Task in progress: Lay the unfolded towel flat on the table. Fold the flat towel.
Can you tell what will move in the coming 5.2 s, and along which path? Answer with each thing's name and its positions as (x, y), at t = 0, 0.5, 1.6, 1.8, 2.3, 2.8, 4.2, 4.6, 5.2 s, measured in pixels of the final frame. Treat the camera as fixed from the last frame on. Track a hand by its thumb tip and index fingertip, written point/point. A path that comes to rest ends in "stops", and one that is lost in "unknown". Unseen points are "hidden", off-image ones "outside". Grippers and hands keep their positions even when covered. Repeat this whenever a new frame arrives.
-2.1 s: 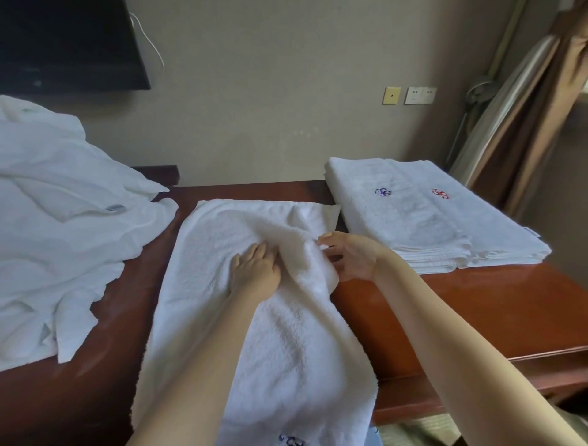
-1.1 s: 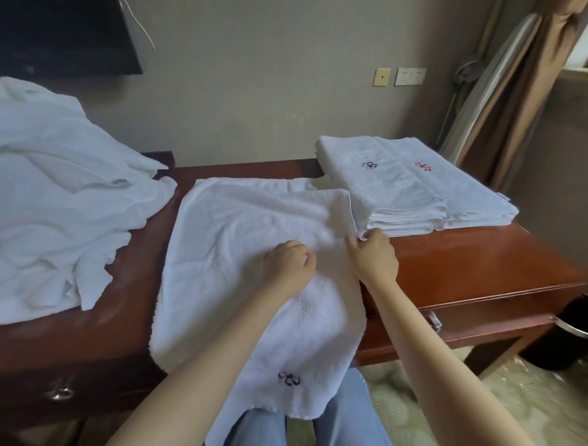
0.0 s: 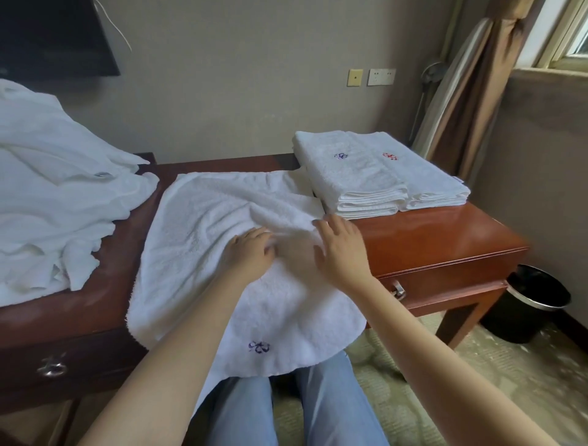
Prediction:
white towel with purple flower: (248, 267) (247, 269) (241, 267) (247, 259) (250, 253) (251, 246) (242, 239) (240, 249) (237, 254)
left hand: (271, 244)/(271, 232) (206, 264)/(198, 253) (199, 243)/(190, 236) (212, 207)/(205, 200) (210, 173)/(211, 171) (199, 175)/(198, 176) (180, 183)/(178, 180) (182, 209)/(182, 206) (178, 218)/(182, 223)
right hand: (321, 250)/(317, 225) (224, 262)/(229, 254) (259, 225)/(264, 212) (266, 197)/(268, 189) (282, 173)/(283, 168) (283, 166)/(286, 167) (279, 162)/(284, 160) (291, 197)/(290, 193) (290, 203)/(288, 207)

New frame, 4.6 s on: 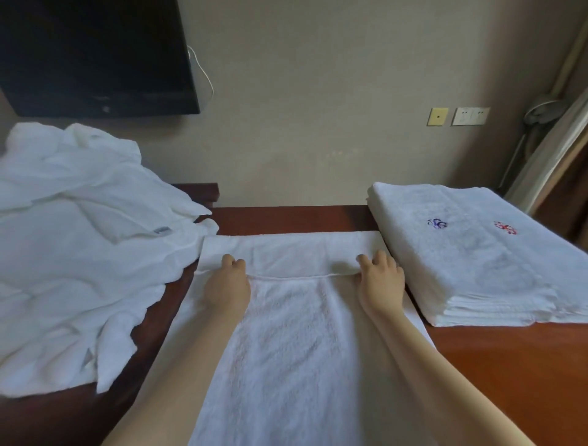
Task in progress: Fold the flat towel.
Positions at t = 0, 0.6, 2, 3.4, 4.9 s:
white towel with purple flower: (299, 336) (296, 346) (294, 347) (294, 347) (296, 332)
left hand: (238, 274)/(237, 269) (232, 287)/(236, 294) (266, 286)/(271, 278) (275, 267)/(268, 252) (226, 243)/(224, 243)
right hand: (369, 275)/(367, 268) (368, 285)/(366, 289) (352, 290)/(348, 292) (332, 254)/(337, 238) (344, 235)/(353, 238)

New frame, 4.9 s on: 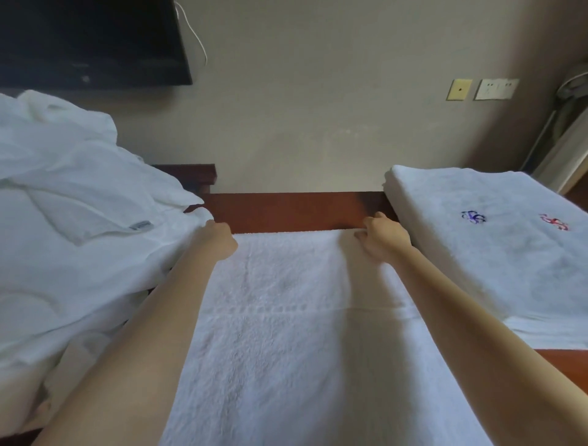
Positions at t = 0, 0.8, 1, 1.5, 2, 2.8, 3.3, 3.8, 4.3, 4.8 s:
white towel with purple flower: (303, 340) (309, 347) (310, 398) (308, 410) (308, 404) (304, 400) (302, 397) (299, 381) (311, 384) (310, 388)
left hand: (222, 237)/(220, 237) (195, 208)/(199, 206) (182, 266)/(187, 260) (192, 379)/(188, 374) (283, 345)/(285, 318) (286, 352)/(277, 317) (289, 314)/(292, 295) (295, 309)/(291, 282) (251, 291)/(239, 268) (252, 295)/(239, 273)
right hand: (359, 229)/(370, 231) (406, 208)/(420, 198) (422, 268)/(431, 262) (429, 376)/(433, 371) (332, 397)/(320, 347) (468, 395)/(458, 383) (371, 334)/(365, 304) (378, 298)/(387, 277) (336, 300)/(333, 281) (336, 301)/(335, 280)

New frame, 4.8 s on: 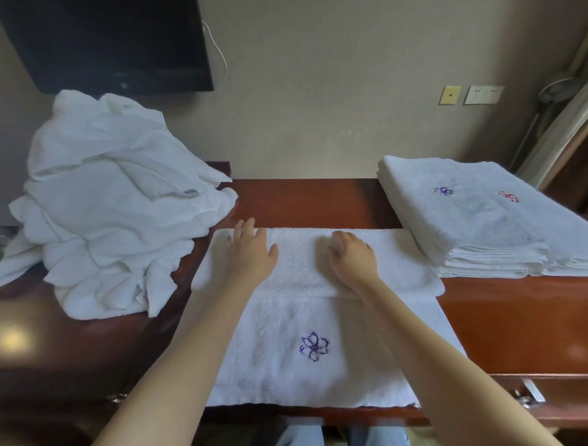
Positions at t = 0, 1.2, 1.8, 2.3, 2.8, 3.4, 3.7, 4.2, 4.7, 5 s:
white towel with purple flower: (315, 308) (317, 309) (312, 256) (313, 259) (313, 260) (314, 259) stops
left hand: (273, 240)/(262, 228) (317, 365)/(313, 330) (282, 227)/(279, 221) (297, 234)/(279, 236) (279, 235)/(266, 232) (268, 252)/(266, 257) (234, 215)/(228, 218) (244, 231)/(225, 234) (206, 264)/(208, 259) (207, 239)/(209, 248)
right hand: (334, 246)/(335, 233) (405, 340)/(392, 325) (384, 214)/(369, 195) (374, 226)/(372, 217) (320, 247)/(308, 237) (318, 247)/(308, 245) (321, 244)/(310, 235) (306, 245)/(298, 234) (284, 259)/(284, 257) (286, 258)/(285, 250)

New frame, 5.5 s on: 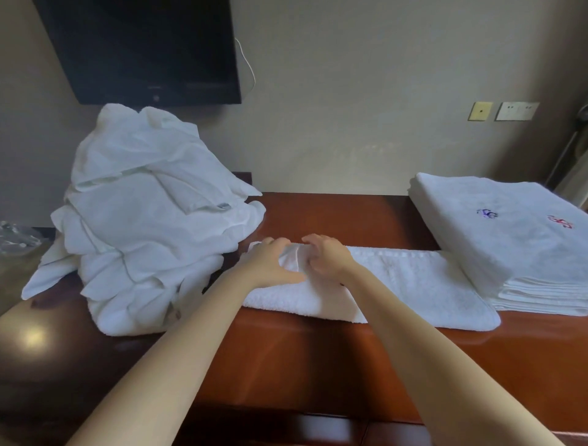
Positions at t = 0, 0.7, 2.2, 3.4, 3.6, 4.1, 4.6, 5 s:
white towel with purple flower: (358, 283) (346, 278) (339, 278) (331, 289) (329, 290) (344, 299) (346, 312) (379, 307)
left hand: (301, 276)/(290, 245) (256, 235)/(253, 235) (312, 253)/(294, 237) (256, 269)/(242, 259) (244, 272)/(226, 251) (270, 287)/(267, 254) (268, 299)/(272, 275) (307, 249)/(328, 227)
right hand: (315, 254)/(304, 239) (311, 236)/(319, 241) (366, 260)/(366, 245) (424, 296)/(433, 261) (422, 295)/(425, 259) (440, 297)/(434, 258) (442, 305)/(423, 268) (454, 279)/(439, 242)

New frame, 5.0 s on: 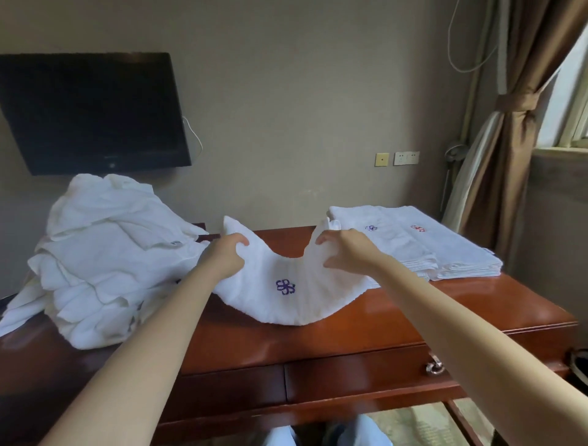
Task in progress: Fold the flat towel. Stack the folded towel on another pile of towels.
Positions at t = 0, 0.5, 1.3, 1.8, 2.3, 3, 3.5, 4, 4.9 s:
white towel with purple flower: (286, 289) (360, 214) (413, 193) (427, 205) (430, 213) (420, 226) (418, 238) (423, 225) (423, 225)
left hand: (234, 257)/(249, 242) (318, 191)/(329, 174) (391, 168)/(406, 162) (421, 181)/(435, 182) (426, 194)/(435, 192) (395, 191)/(409, 185) (399, 216)/(396, 212) (408, 223)/(403, 218) (365, 202)/(366, 205)
right hand: (326, 261)/(316, 242) (396, 204)/(389, 187) (441, 204)/(447, 194) (459, 237)/(464, 229) (457, 250)/(465, 250) (427, 215)/(424, 208) (418, 219)/(417, 214) (418, 230)/(423, 224) (390, 212)/(385, 213)

